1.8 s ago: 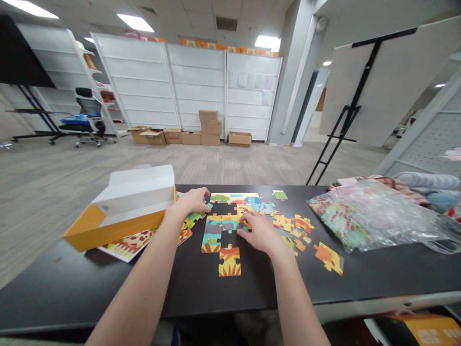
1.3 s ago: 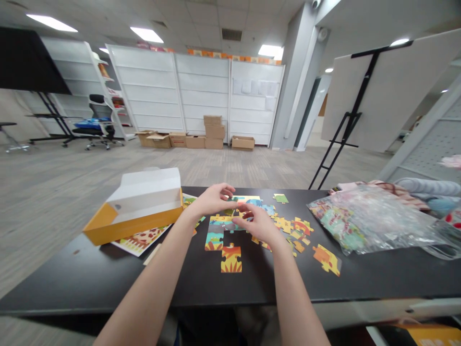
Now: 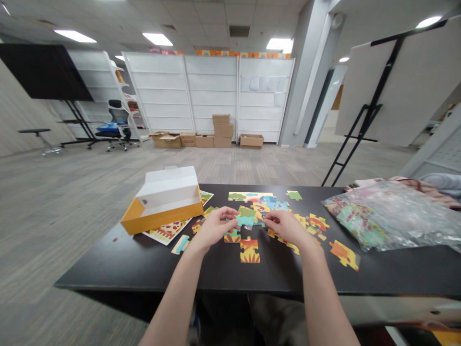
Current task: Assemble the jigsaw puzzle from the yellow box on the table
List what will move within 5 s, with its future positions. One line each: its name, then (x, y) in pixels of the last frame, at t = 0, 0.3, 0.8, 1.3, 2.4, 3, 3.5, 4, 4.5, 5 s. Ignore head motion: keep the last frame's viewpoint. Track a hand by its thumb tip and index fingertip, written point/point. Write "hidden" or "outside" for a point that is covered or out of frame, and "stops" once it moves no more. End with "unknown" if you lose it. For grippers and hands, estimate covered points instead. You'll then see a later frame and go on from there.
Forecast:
teal and green puzzle piece: (246, 218) (236, 207) (249, 213) (257, 220) (257, 226) (258, 222) (259, 221) (254, 237) (250, 235) (249, 235)
orange puzzle piece with red grass: (250, 251) (250, 251) (250, 251) (250, 251) (280, 263) stops
yellow and lime puzzle piece: (293, 247) (293, 247) (322, 260) (329, 260) stops
left hand: (242, 221)/(238, 216) (234, 212)/(228, 210) (246, 216)/(241, 215) (250, 225)/(248, 223) (278, 267)/(275, 262) (256, 222)/(252, 212) (253, 221)/(251, 218) (224, 222)/(229, 222) (230, 230)/(234, 229) (239, 233)/(242, 235)
right hand: (264, 220)/(264, 227) (272, 235)/(269, 236) (285, 232)/(285, 233) (265, 221)/(265, 214) (265, 221)/(261, 221) (262, 208)/(260, 208) (263, 212)/(265, 209) (255, 228)/(259, 228) (252, 226)/(255, 227) (256, 227)/(257, 227)

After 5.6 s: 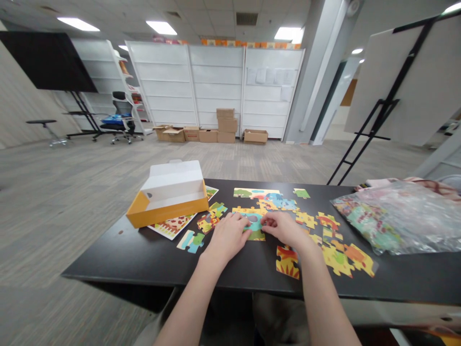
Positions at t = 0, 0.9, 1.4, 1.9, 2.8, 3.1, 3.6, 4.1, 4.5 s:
yellow and red patterned puzzle piece: (205, 225) (207, 224) (225, 232) (219, 243) stops
green and yellow puzzle piece: (219, 209) (219, 209) (219, 209) (221, 208) (238, 209) (261, 217) (274, 226) (272, 232) (272, 232)
left hand: (249, 230)/(249, 228) (210, 228)/(207, 220) (224, 241)/(222, 227) (222, 210)/(221, 205) (237, 204)/(235, 205) (257, 217)/(251, 217) (248, 229)/(253, 227) (264, 243)/(262, 235) (263, 238)/(263, 235)
right hand: (263, 228)/(262, 228) (264, 224)/(262, 226) (265, 222)/(264, 225) (265, 223)/(264, 225) (277, 215)/(274, 216) (270, 214)/(268, 216) (276, 215)/(274, 217) (272, 222)/(271, 223) (276, 234)/(276, 228)

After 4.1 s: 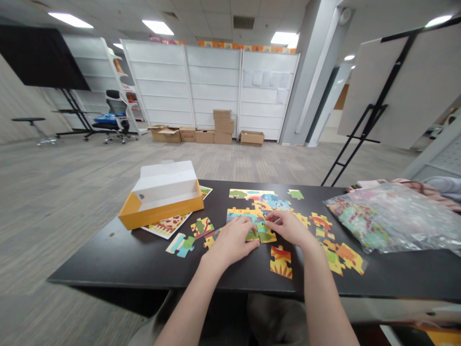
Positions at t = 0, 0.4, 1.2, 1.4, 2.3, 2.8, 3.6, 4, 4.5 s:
puzzle piece with tree branches: (202, 227) (202, 227) (202, 227) (202, 227) (202, 227) (202, 226) (234, 234) (247, 221) (250, 219)
left hand: (258, 243)/(257, 235) (258, 238)/(257, 236) (256, 231)/(255, 231) (256, 231)/(255, 234) (253, 234)/(254, 231) (197, 234)/(197, 223) (235, 226)/(232, 211) (245, 226)/(241, 211) (247, 228)/(245, 213)
right hand: (267, 223)/(266, 224) (270, 234)/(270, 229) (269, 240)/(269, 229) (270, 241)/(268, 228) (267, 238)/(264, 228) (265, 238)/(265, 229) (250, 218)/(248, 210) (252, 219)/(252, 212) (256, 214)/(257, 213)

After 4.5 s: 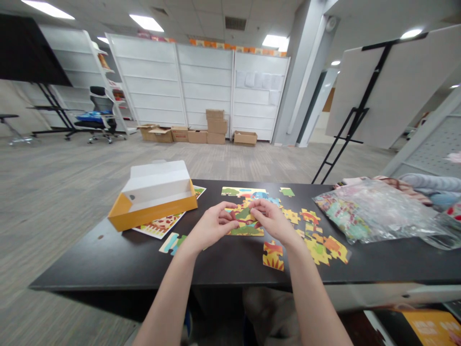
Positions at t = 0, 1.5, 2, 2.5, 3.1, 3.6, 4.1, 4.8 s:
puzzle piece with tree branches: (243, 215) (242, 217) (246, 218) (293, 195) (289, 201) (287, 202) (285, 203) (280, 203)
left hand: (241, 224)/(238, 210) (239, 210)/(234, 205) (243, 215)/(239, 210) (230, 223)/(232, 221) (233, 220)/(234, 220) (233, 226)/(233, 223) (265, 236)/(262, 234) (279, 258)/(271, 249)
right hand: (249, 211)/(250, 209) (247, 228)/(254, 230) (250, 219)/(259, 223) (295, 195)/(300, 196) (293, 197)/(296, 202) (288, 199)/(295, 205) (289, 208)/(296, 209) (285, 205)/(285, 206)

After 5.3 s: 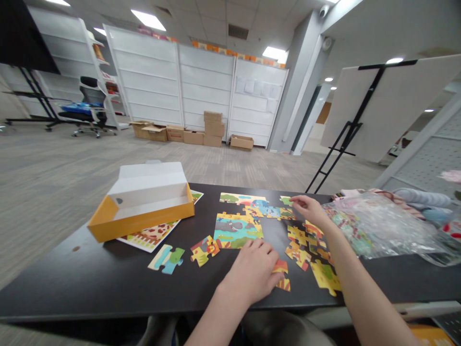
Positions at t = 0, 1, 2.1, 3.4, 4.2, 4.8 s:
orange puzzle piece with red grass: (281, 274) (281, 274) (281, 274) (281, 274) (281, 274) (271, 283)
yellow and lime puzzle piece: (326, 277) (326, 277) (326, 277) (326, 277) (326, 277) (338, 281)
left hand: (285, 278)/(275, 268) (286, 276)/(277, 265) (286, 275)/(277, 264) (286, 272)/(279, 265) (291, 289)/(283, 263) (276, 299)/(270, 274)
right hand: (293, 204)/(289, 203) (289, 196)/(294, 193) (283, 206)/(284, 207) (296, 217)/(301, 218) (336, 259)/(341, 265) (330, 279)/(337, 271)

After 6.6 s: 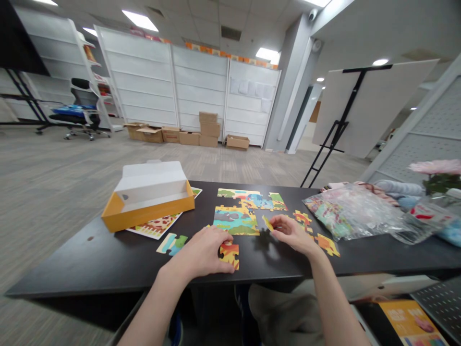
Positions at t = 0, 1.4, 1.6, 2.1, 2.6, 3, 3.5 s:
orange puzzle piece with red grass: (229, 256) (248, 255) stops
left hand: (232, 271)/(232, 246) (267, 245)/(262, 232) (267, 245)/(262, 231) (238, 222)/(236, 211) (174, 246)/(179, 228) (171, 254)/(177, 242) (175, 254)/(182, 240)
right hand: (272, 232)/(272, 225) (291, 239)/(283, 236) (288, 236)/(282, 234) (276, 230)/(272, 229) (288, 219)/(285, 220) (284, 222)/(280, 223) (282, 223)/(278, 225)

